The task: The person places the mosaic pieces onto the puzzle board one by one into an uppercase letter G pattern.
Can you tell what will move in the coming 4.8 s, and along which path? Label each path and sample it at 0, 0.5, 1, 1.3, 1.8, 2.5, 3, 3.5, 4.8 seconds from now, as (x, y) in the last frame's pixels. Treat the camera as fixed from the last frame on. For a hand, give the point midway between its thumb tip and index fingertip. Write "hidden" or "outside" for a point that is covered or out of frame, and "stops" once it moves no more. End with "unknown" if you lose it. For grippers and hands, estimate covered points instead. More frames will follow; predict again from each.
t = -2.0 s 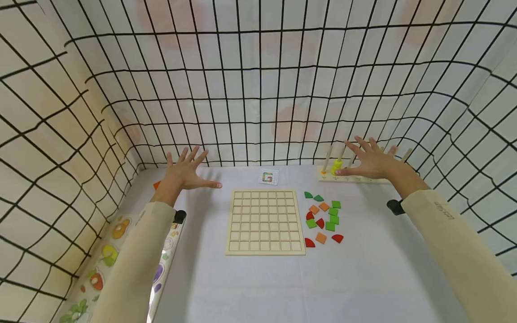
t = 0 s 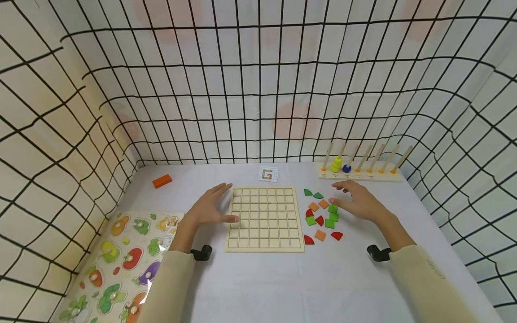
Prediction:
dark green quarter-circle piece: (317, 196) (317, 196) (317, 196) (317, 196) (315, 198) (313, 199) (314, 201) (302, 196) (246, 198)
left hand: (239, 201) (242, 213) stops
right hand: (334, 193) (322, 194) (321, 197) (320, 198) (319, 199) (320, 200) (318, 202) (307, 197) (249, 198)

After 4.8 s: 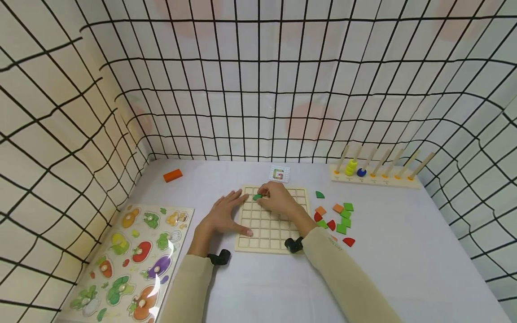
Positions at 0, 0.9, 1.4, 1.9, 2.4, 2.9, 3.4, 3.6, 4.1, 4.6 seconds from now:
light green square piece: hidden hidden hidden hidden (348, 207) (349, 207) (350, 206) (350, 204) (334, 197) (300, 199)
right hand: (260, 198) (264, 196) (300, 195) (338, 198) (355, 205) (354, 208) (356, 207) (356, 205) (340, 199) (306, 200)

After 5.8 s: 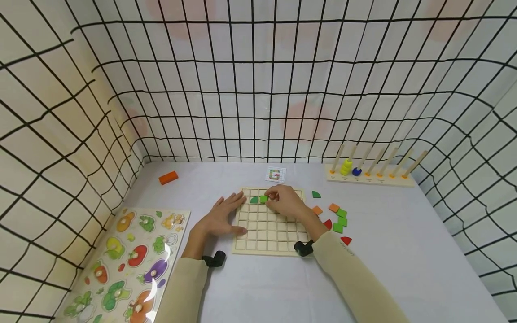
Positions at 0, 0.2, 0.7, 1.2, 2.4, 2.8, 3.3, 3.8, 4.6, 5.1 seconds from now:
orange square piece: (334, 207) (334, 207) (334, 207) (334, 207) (334, 207) (334, 207) (336, 207) (330, 202) (297, 199) (280, 200)
right hand: (268, 199) (267, 200) (269, 199) (290, 198) (340, 207) (340, 209) (341, 208) (335, 203) (302, 199) (284, 200)

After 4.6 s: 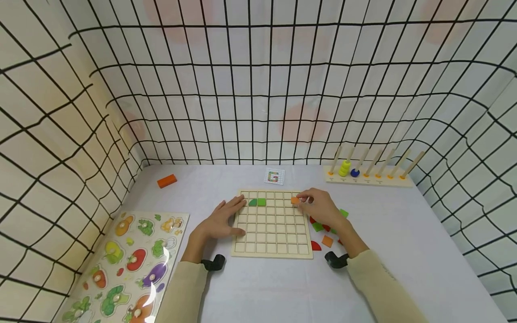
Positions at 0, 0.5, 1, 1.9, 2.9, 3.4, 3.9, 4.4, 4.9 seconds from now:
orange square piece: (295, 201) (278, 202) (271, 201) stops
dark green quarter-circle piece: (314, 196) (314, 196) (314, 196) (314, 196) (314, 196) (315, 195) (314, 196) (315, 197) (303, 198)
right hand: (300, 201) (282, 202) (275, 201) (278, 200) (317, 197) (317, 196) (316, 196) (316, 198) (304, 200)

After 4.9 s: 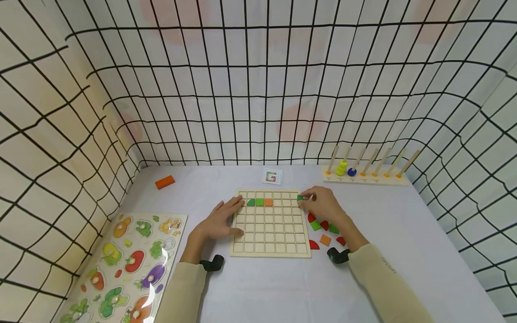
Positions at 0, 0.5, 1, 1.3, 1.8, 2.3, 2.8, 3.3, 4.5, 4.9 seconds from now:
dark green quarter-circle piece: (301, 197) (285, 200) (277, 200) stops
light green square piece: (341, 212) (341, 212) (341, 212) (341, 212) (341, 212) (341, 212) (341, 212) (341, 212) (342, 210) (332, 206)
right hand: (302, 199) (287, 201) (279, 202) (278, 202) (280, 201) (299, 199) (323, 204) (341, 210) (348, 211) (337, 207)

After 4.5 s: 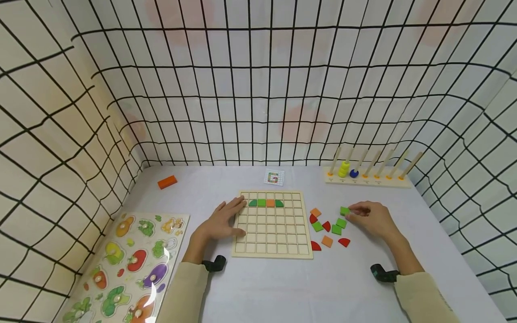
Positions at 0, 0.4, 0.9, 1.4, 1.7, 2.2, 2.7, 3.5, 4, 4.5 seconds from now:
light green square piece: (344, 211) (334, 207) (306, 205) (282, 207) (272, 209) (258, 210) (255, 210) stops
right hand: (350, 212) (339, 208) (313, 206) (287, 208) (277, 211) (264, 211) (260, 210) (258, 210) (262, 209) (292, 207)

